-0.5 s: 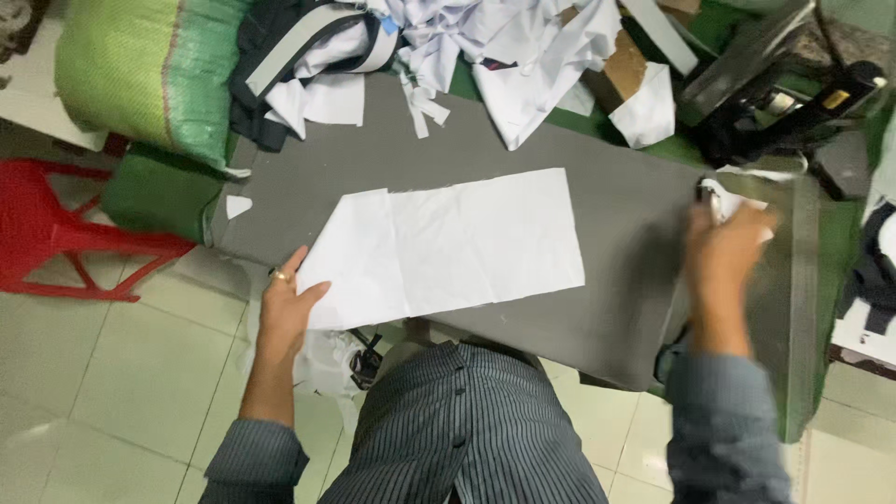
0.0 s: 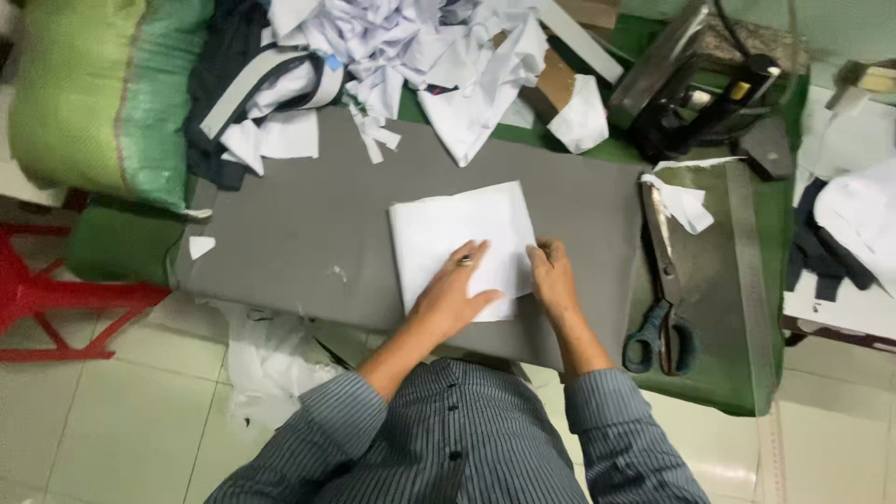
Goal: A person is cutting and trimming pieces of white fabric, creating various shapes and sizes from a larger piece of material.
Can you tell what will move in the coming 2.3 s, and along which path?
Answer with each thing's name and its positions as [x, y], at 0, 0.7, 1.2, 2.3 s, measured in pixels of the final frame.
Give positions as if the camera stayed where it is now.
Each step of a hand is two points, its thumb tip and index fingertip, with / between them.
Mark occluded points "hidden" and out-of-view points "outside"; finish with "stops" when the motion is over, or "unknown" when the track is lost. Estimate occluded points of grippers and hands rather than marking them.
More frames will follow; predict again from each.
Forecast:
rectangular white fabric piece: [462, 245] [543, 279] outside hidden
crumpled white cloth with pointed end: [487, 95] [487, 95] [487, 95] [467, 95]
left hand: [490, 300]/[477, 250] [544, 342]/[546, 326] [492, 323]/[481, 282] [285, 149]/[272, 130]
right hand: [528, 251]/[537, 252] [554, 298]/[541, 300] outside [479, 141]/[497, 121]

